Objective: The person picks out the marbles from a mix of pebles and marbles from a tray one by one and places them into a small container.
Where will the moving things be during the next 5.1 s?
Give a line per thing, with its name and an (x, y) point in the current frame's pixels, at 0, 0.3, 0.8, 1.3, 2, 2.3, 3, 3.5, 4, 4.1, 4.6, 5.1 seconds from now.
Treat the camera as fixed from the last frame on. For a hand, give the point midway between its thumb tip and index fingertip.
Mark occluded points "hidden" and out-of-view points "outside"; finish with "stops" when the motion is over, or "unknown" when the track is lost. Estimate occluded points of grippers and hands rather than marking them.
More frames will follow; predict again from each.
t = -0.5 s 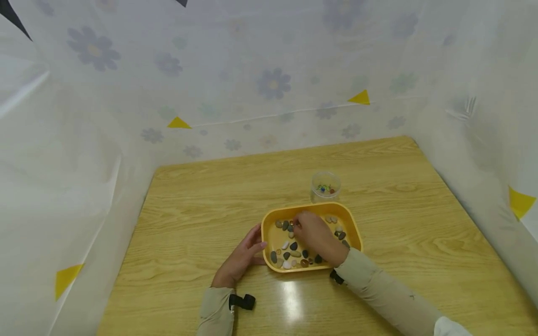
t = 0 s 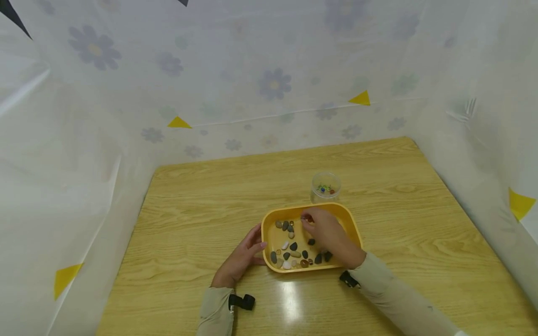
small glass marble: (303, 220) (314, 215) (333, 197) (332, 191) (331, 190) (331, 191) hidden hidden hidden hidden hidden hidden
right hand: (304, 220) (315, 216) (334, 200) (334, 193) (333, 193) (333, 193) (325, 200) (311, 216) (300, 223) (298, 224) (291, 226) (292, 227)

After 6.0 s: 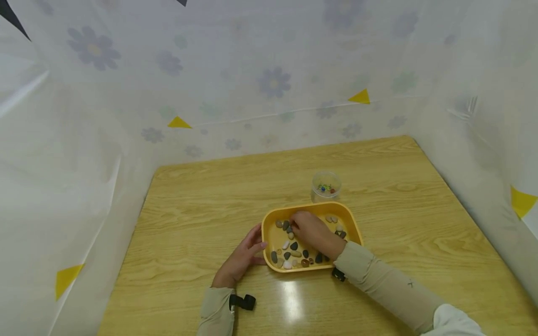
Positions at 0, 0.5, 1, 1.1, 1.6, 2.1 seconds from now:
small amber glass marble: (291, 222) (292, 223) (298, 220) (302, 220) (323, 212) (334, 190)
right hand: (293, 227) (294, 227) (299, 224) (302, 223) (324, 213) (336, 192)

